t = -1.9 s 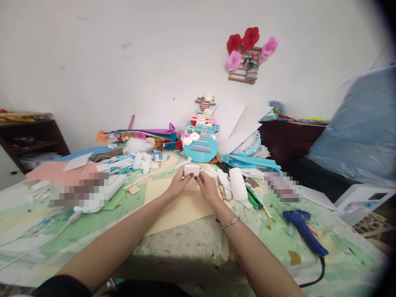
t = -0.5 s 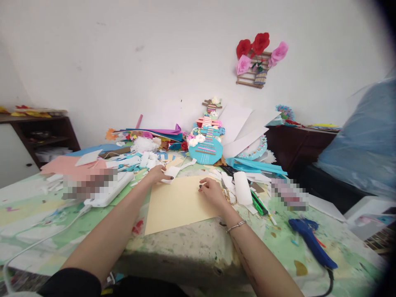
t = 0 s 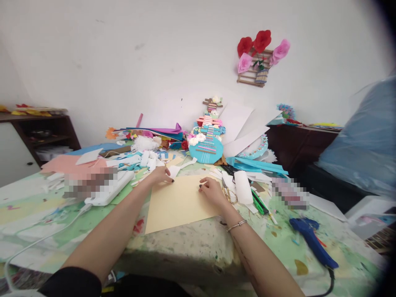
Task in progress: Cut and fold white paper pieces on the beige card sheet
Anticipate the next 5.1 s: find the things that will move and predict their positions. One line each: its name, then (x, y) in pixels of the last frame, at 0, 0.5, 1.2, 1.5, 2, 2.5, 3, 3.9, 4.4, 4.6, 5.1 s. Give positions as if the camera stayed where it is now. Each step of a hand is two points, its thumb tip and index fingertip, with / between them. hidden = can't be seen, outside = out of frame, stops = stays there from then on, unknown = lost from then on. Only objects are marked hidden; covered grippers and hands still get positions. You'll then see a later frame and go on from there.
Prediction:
small white paper piece: hidden hidden hidden (163, 168) (194, 175) (195, 181) (198, 188) stops
right hand: (204, 187)/(199, 183) (204, 187)/(200, 183) (204, 187)/(200, 183) (203, 187)/(200, 182) (199, 187)/(196, 172) (199, 191)/(194, 190) (203, 196)/(199, 195) (207, 197)/(199, 199) (207, 197)/(198, 201) (206, 199)/(198, 204) (202, 197)/(197, 194)

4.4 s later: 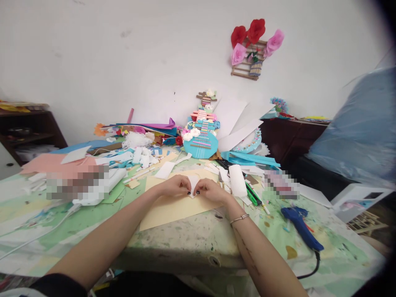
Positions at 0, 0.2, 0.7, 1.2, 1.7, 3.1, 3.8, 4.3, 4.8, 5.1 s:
left hand: (189, 193)/(192, 195) (190, 193)/(192, 195) (190, 193)/(190, 193) (191, 193)/(191, 191) (189, 193)/(193, 199) (188, 203)/(197, 204) stops

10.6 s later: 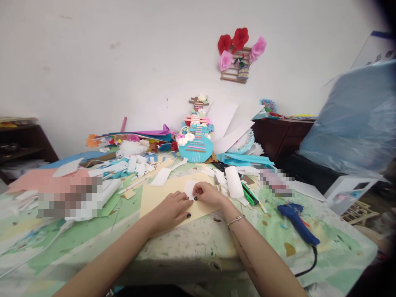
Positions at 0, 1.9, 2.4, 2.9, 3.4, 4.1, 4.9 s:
left hand: (191, 213)/(195, 208) (182, 203)/(183, 209) (181, 199)/(183, 198) (180, 199)/(184, 200) (179, 198)/(181, 201) (180, 204)/(185, 208) (185, 211)/(188, 202)
right hand: (199, 198)/(194, 196) (198, 185)/(198, 191) (201, 185)/(193, 182) (193, 197)/(186, 190) (195, 199)/(190, 198) (196, 203)/(194, 202) (195, 199)/(192, 199)

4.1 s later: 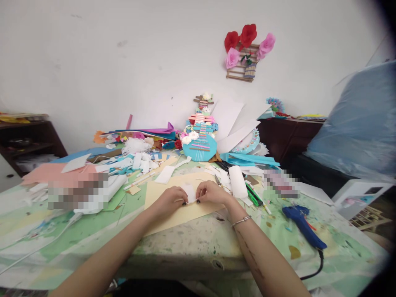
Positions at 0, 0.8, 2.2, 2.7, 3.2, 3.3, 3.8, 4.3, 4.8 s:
left hand: (183, 201)/(188, 205) (188, 208)/(191, 200) (188, 201)/(191, 197) (186, 200)/(192, 198) (186, 201)/(193, 197) (186, 201)/(193, 197) (185, 201)/(190, 204) stops
right hand: (199, 201)/(197, 200) (198, 198)/(195, 198) (199, 201)/(194, 203) stops

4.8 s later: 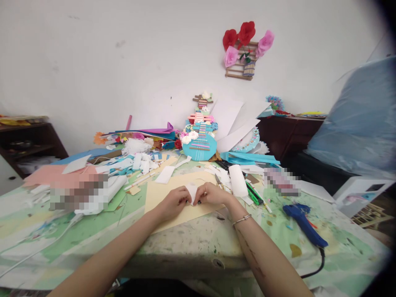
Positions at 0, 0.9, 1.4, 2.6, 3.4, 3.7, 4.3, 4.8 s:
left hand: (184, 199)/(192, 205) (188, 209)/(193, 211) unknown
right hand: (202, 200)/(193, 205) (200, 200)/(193, 195) (199, 199)/(192, 194) (199, 203)/(196, 203) (198, 200)/(193, 198) stops

